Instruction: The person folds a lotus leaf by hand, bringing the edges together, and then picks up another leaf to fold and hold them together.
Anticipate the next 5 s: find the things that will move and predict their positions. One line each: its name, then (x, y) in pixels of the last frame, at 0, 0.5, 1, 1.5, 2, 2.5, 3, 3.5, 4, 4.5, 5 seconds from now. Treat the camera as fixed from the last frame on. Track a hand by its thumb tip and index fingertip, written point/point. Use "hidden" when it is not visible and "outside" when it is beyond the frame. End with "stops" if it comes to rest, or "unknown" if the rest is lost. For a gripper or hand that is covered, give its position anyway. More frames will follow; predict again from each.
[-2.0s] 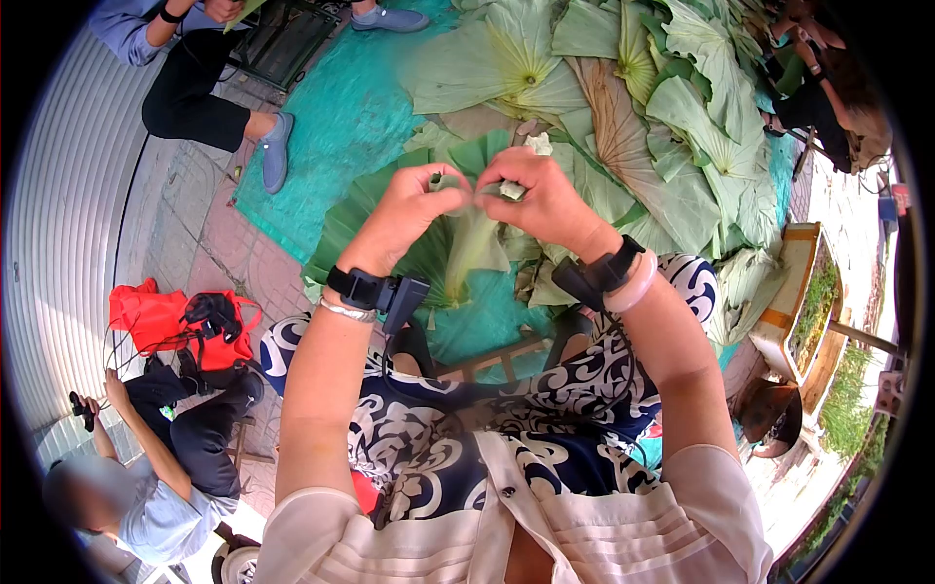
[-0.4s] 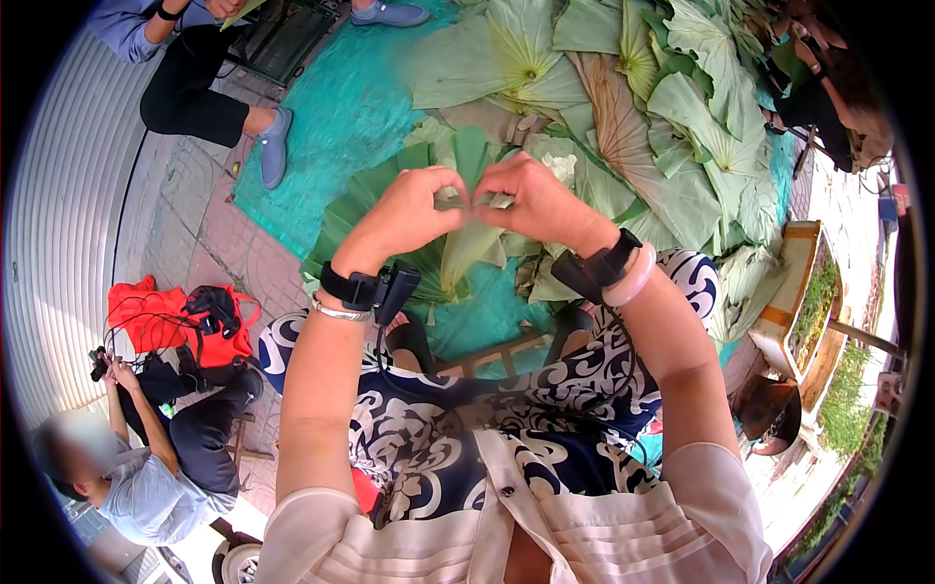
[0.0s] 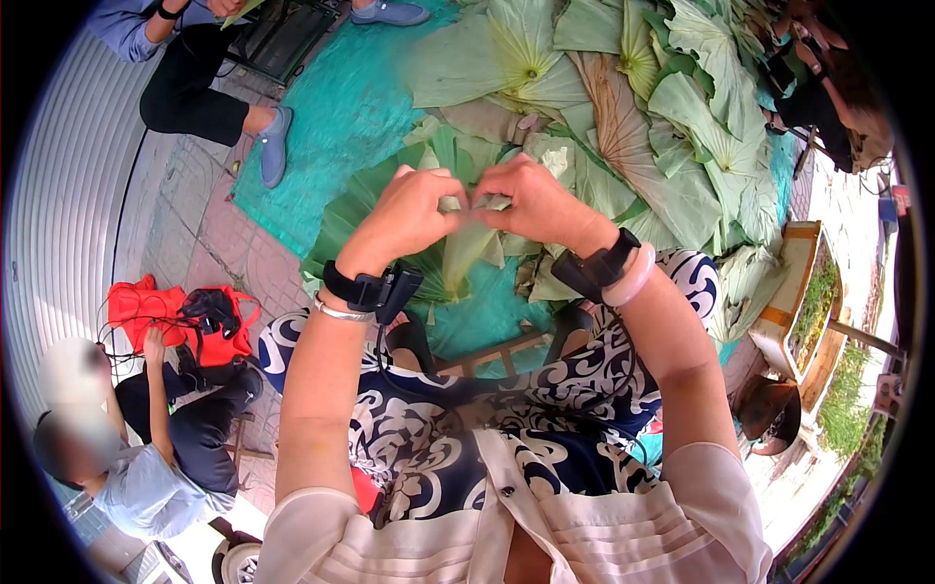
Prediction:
left hand: (464, 218)/(459, 208) (458, 208)/(456, 203) (456, 210)/(452, 203) (465, 219)/(457, 207) (460, 202)/(455, 198) (462, 214)/(455, 205) (460, 207)/(457, 203) (456, 191)/(459, 191) (459, 206)/(454, 199) (457, 213)/(451, 203) (452, 208)/(450, 202)

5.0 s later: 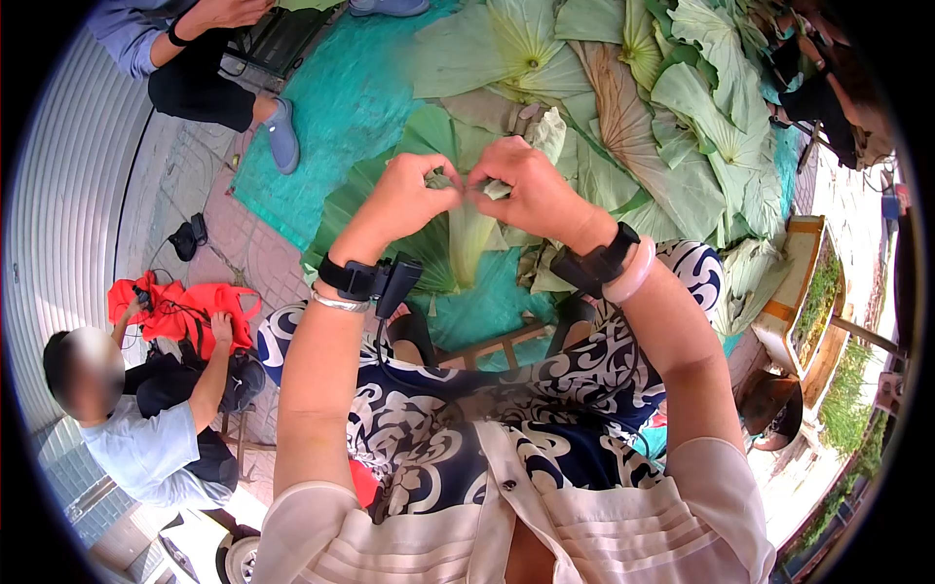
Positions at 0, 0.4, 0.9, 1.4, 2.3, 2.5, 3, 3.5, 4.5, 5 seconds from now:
left hand: (452, 197)/(450, 192) (452, 195)/(452, 191) (457, 196)/(454, 189) (457, 205)/(452, 198) (457, 207)/(454, 200) (455, 203)/(453, 199) (454, 203)/(452, 182) (457, 219)/(453, 202) (466, 205)/(460, 200) (460, 204)/(459, 197)

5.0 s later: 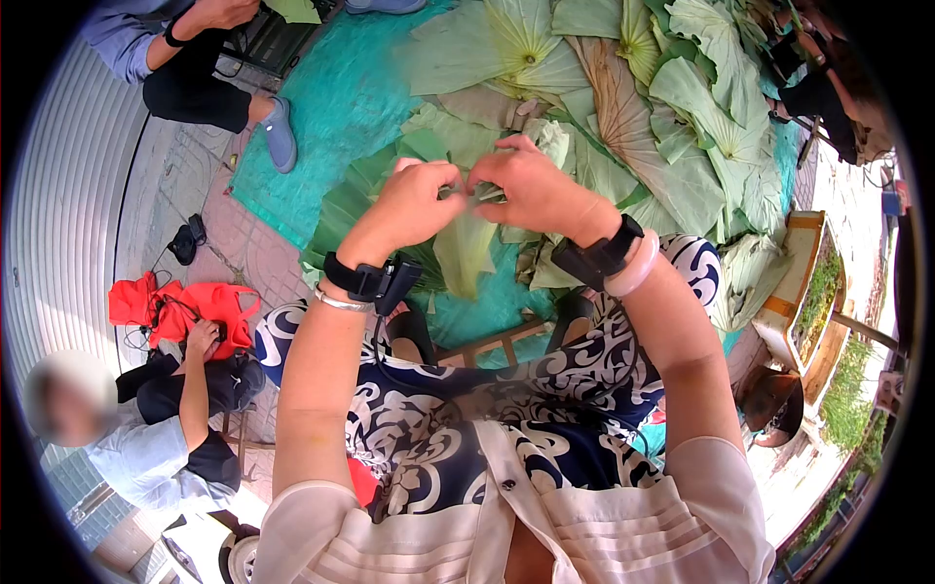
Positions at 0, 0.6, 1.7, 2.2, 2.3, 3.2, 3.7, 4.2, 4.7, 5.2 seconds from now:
left hand: (456, 201)/(455, 194) (459, 201)/(459, 191) (454, 203)/(453, 193) (455, 208)/(455, 195) (454, 208)/(455, 195) (460, 220)/(457, 204) (455, 212)/(453, 203) (452, 209)/(451, 200) (460, 225)/(457, 208) (455, 221)/(455, 211)
right hand: (480, 207)/(476, 193) (486, 202)/(477, 193) (480, 208)/(477, 196) (477, 209)/(476, 200) (477, 210)/(474, 200) (475, 216)/(478, 206) (478, 215)/(476, 207) (483, 212)/(480, 199) (484, 223)/(482, 213) (480, 221)/(478, 210)

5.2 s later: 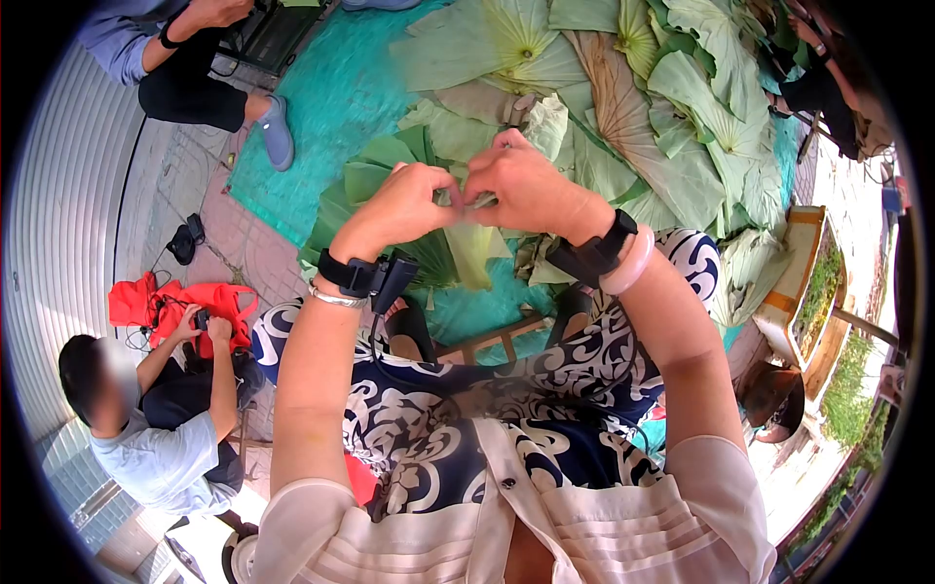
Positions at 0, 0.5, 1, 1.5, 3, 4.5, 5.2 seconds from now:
green lotus leaf: (457, 237) (457, 238) (455, 241) (461, 238) (452, 238) (479, 156) (452, 164)
left hand: (451, 216)/(451, 206) (449, 217)/(446, 209) (460, 227)/(458, 216) (450, 217)/(449, 213) (447, 213)/(442, 209) (412, 144)/(398, 117) (419, 139)/(420, 130)
right hand: (476, 217)/(475, 206) (481, 219)/(482, 213) (478, 222)/(476, 214) (476, 217)/(475, 208) (483, 226)/(479, 220) (551, 85)/(545, 96) (534, 88)/(544, 74)

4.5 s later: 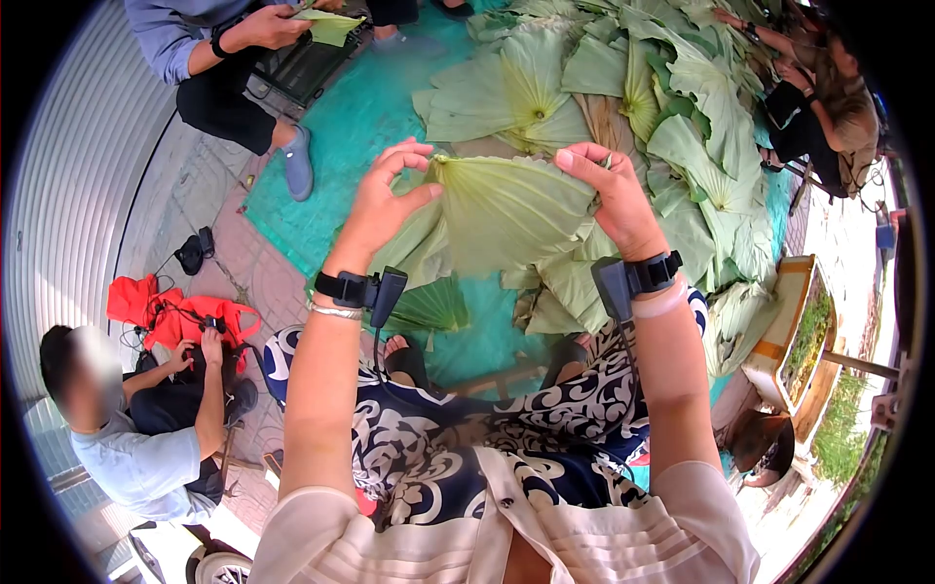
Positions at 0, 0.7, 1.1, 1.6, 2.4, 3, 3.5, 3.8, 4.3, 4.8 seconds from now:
green lotus leaf: (497, 209) (473, 214) (473, 244) (485, 250) (485, 259) (490, 257) (492, 256) (485, 254) (489, 263) (487, 255)
left hand: (438, 193)/(429, 167) (448, 189)/(448, 182) (473, 209)/(470, 205) (480, 200)/(479, 191) (480, 195)/(478, 188) (483, 189)/(475, 183) (484, 181)/(473, 175) (477, 185)/(472, 178) stops
right hand: (562, 153)/(557, 161) (548, 153)/(557, 140) (504, 204)/(493, 178) (500, 203)/(499, 188) (494, 199)/(496, 188) (492, 197)/(498, 190) (493, 185)/(495, 177) (493, 189)/(493, 186) (493, 191)/(490, 191) (490, 198)/(492, 196)

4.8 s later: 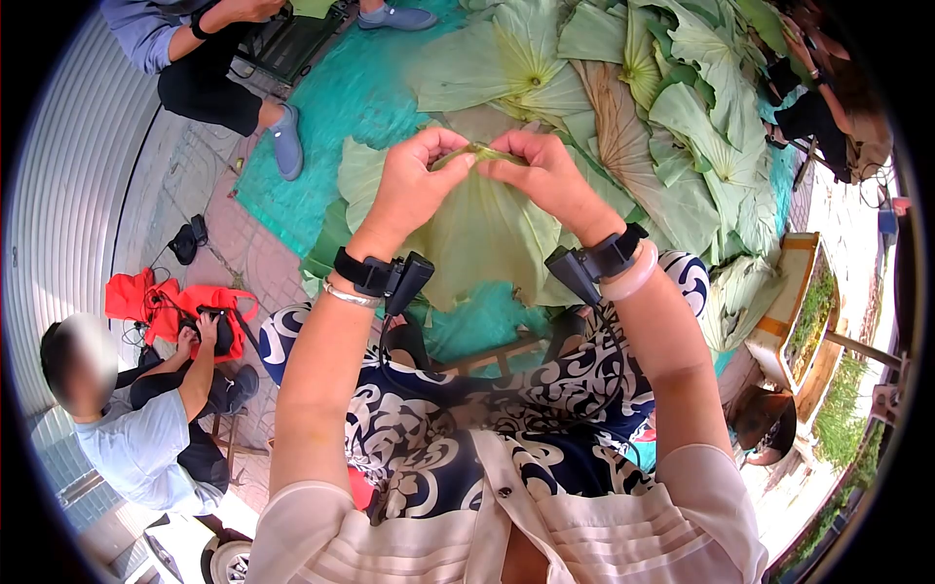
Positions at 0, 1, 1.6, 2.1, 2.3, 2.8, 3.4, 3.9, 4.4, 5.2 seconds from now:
left hand: (470, 159)/(468, 151) (467, 166)/(464, 157) (469, 168)/(466, 158) (465, 174)/(461, 168) (463, 175)/(458, 170) (467, 176)/(466, 166) (463, 179)/(459, 171) (465, 173)/(462, 164) (462, 185)/(462, 176) (459, 177)/(460, 169)

